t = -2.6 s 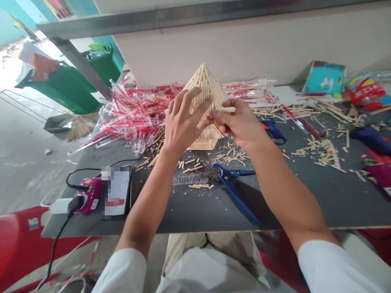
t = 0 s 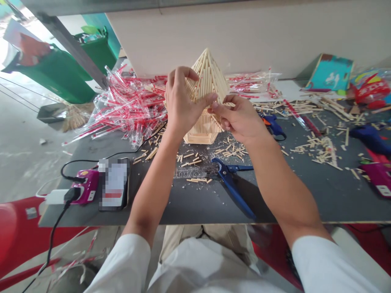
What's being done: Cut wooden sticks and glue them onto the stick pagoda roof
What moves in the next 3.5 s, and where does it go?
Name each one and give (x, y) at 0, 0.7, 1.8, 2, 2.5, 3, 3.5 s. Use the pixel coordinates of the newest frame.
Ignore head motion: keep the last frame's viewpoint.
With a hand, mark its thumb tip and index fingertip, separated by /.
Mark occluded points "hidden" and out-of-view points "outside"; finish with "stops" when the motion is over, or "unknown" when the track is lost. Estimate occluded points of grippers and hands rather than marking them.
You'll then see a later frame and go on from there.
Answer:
short wooden stick: (222, 104) (220, 115) hidden hidden hidden hidden hidden
right hand: (208, 106)/(226, 103) (210, 112)/(213, 120) (214, 111)/(210, 114) (213, 112)/(211, 114) (212, 114)/(211, 120) (211, 107)/(206, 119) (210, 109)/(202, 119)

